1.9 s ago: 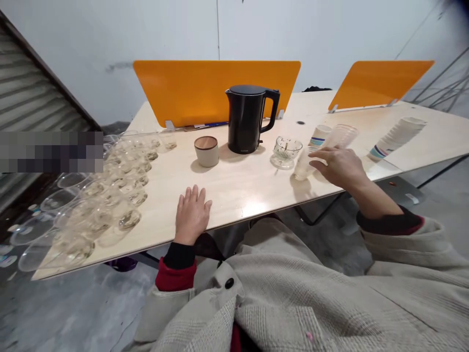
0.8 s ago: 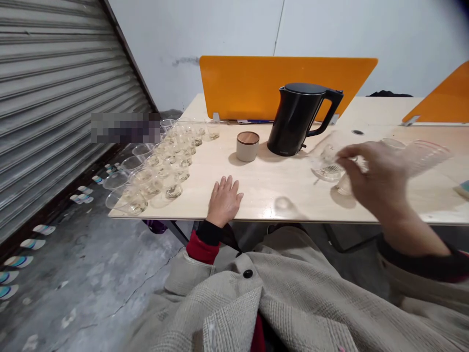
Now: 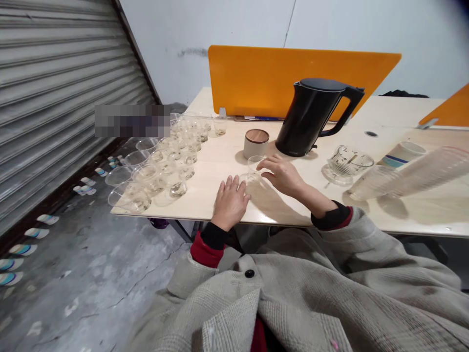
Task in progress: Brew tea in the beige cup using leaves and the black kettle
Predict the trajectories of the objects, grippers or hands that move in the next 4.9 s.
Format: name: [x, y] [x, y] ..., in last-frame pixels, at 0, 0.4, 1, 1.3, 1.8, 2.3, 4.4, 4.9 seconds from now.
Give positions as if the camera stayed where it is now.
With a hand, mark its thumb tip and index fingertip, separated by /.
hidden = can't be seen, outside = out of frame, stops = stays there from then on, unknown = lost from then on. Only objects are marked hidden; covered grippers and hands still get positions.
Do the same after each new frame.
beige ceramic tea canister: [255, 146] [255, 146] [267, 141] [288, 163] [254, 193] [257, 193] [260, 196] [263, 199]
round wooden lid: [257, 136] [257, 136] [271, 129] [301, 147] [261, 185] [274, 173] [298, 186] [298, 186]
long gold spoon: [350, 161] [350, 161] [350, 161] [350, 161] [350, 161] [350, 161] [362, 154] [330, 171]
left hand: [247, 196]/[244, 182] [247, 196]/[245, 183] [247, 196]/[245, 183] [250, 192]/[240, 173] [265, 212]/[252, 174] [266, 207]/[252, 176] [268, 215]/[251, 178] [269, 218]/[251, 180]
right hand: [264, 173]/[257, 173] [256, 139]/[262, 123] [262, 131]/[270, 123] [288, 155]/[295, 133] [250, 194]/[258, 168] [266, 177]/[268, 157] [379, 154]/[380, 155] unknown

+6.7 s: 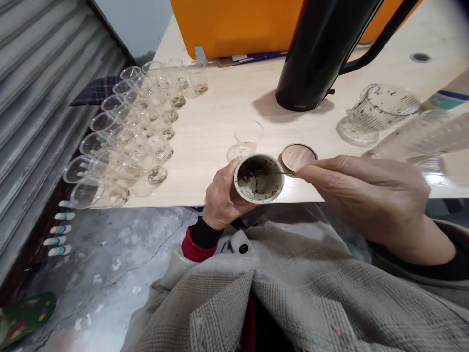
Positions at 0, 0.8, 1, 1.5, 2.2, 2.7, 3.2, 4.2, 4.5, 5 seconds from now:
beige ceramic tea canister: [259, 180] [261, 184] [261, 184] [261, 184] [259, 184] [259, 184] [259, 184] [257, 181] [251, 174] [259, 183]
long gold spoon: [280, 173] [282, 184] [279, 189] [281, 185] [272, 190] [276, 183] [285, 175] [278, 183] [278, 173] [278, 180]
right hand: [309, 178]/[291, 179] [311, 187]/[293, 192] [299, 198]/[279, 204] [307, 197]/[289, 197] [287, 187]/[282, 196] [299, 171]/[303, 180] [322, 164]/[322, 173] [309, 165]/[311, 173] [314, 154]/[315, 161] [303, 177]/[300, 184]

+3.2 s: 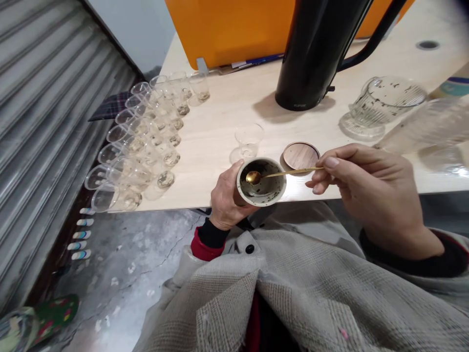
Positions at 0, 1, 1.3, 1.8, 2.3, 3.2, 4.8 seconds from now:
beige ceramic tea canister: [261, 183] [259, 180] [253, 174] [261, 182] [262, 183] [254, 174] [250, 171]
long gold spoon: [284, 173] [278, 181] [279, 172] [276, 177] [277, 185] [276, 167] [266, 138]
left hand: [267, 204]/[243, 165] [268, 202]/[240, 163] [264, 197]/[235, 161] [268, 205]/[242, 165] [267, 204]/[243, 166] [266, 197]/[235, 159] [266, 192]/[233, 155]
right hand: [320, 160]/[320, 168] [307, 162]/[309, 170] [313, 151]/[315, 157] [301, 174]/[298, 180] [292, 186]/[291, 187] [304, 146]/[307, 154] [292, 135]/[286, 135]

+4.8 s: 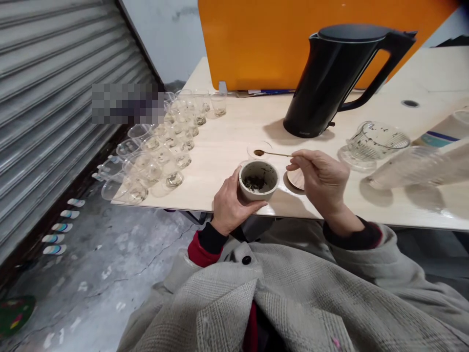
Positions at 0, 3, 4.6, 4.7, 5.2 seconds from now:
long gold spoon: [277, 154] [397, 135] [395, 139] [394, 138] [400, 131]
right hand: [300, 155]/[295, 155] [430, 119]/[423, 127] [426, 130]/[411, 135] [422, 130]/[408, 135] [442, 116]/[436, 117]

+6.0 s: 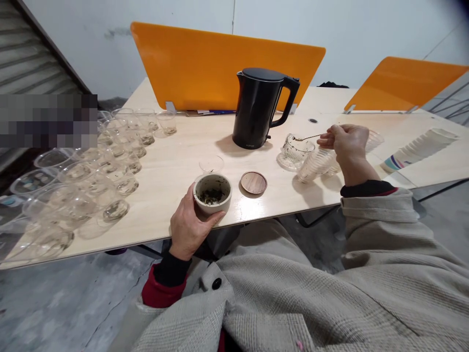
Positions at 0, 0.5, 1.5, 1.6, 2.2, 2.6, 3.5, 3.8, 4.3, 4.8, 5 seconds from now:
round wooden lid: [254, 183] [254, 183] [254, 183] [254, 183] [254, 183] [252, 184] [249, 188] [249, 188] [250, 186] [236, 185] [212, 195]
long gold spoon: [309, 138] [310, 142] [296, 153] [296, 153] [296, 153] [296, 153] hidden hidden hidden hidden hidden
left hand: [222, 209]/[196, 182] [221, 208]/[196, 182] [225, 210]/[197, 182] [225, 211]/[198, 182] [227, 213]/[198, 182] [228, 213]/[199, 182] stops
right hand: [330, 130]/[327, 133] [328, 135]/[324, 137] [308, 135]/[306, 137] [292, 138]/[289, 141] [240, 167]/[238, 164] [244, 194]/[242, 169] [230, 217]/[226, 182] [262, 172]/[269, 147] [243, 192]/[244, 172] [228, 194]/[225, 163] [201, 206]/[197, 176]

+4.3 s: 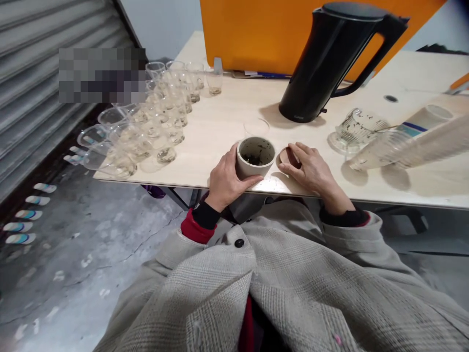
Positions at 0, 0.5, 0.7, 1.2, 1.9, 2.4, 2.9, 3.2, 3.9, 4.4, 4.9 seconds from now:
beige ceramic tea canister: [255, 159] [254, 160] [247, 164] [247, 165] [303, 122] [256, 101] stops
round wooden lid: [289, 159] [284, 148] [255, 154] [251, 156] [321, 103] [260, 86] stops
black electric kettle: [325, 64] [325, 64] [325, 64] [325, 64] [325, 64] [325, 64] [325, 64] [325, 64] [319, 76] [316, 75] [326, 90]
left hand: [265, 179]/[241, 142] [264, 179]/[242, 143] [265, 178]/[243, 143] [263, 178]/[243, 144] [264, 184]/[249, 147] [265, 183]/[251, 152] stops
right hand: [279, 164]/[284, 144] [271, 157]/[274, 124] [242, 162]/[242, 133] [238, 176]/[241, 138] [297, 123]/[314, 81] [250, 102]/[249, 80] [251, 97]/[255, 77] [342, 44]/[359, 16] [379, 40]/[376, 44] [362, 40]/[370, 48] [387, 46]/[399, 51]

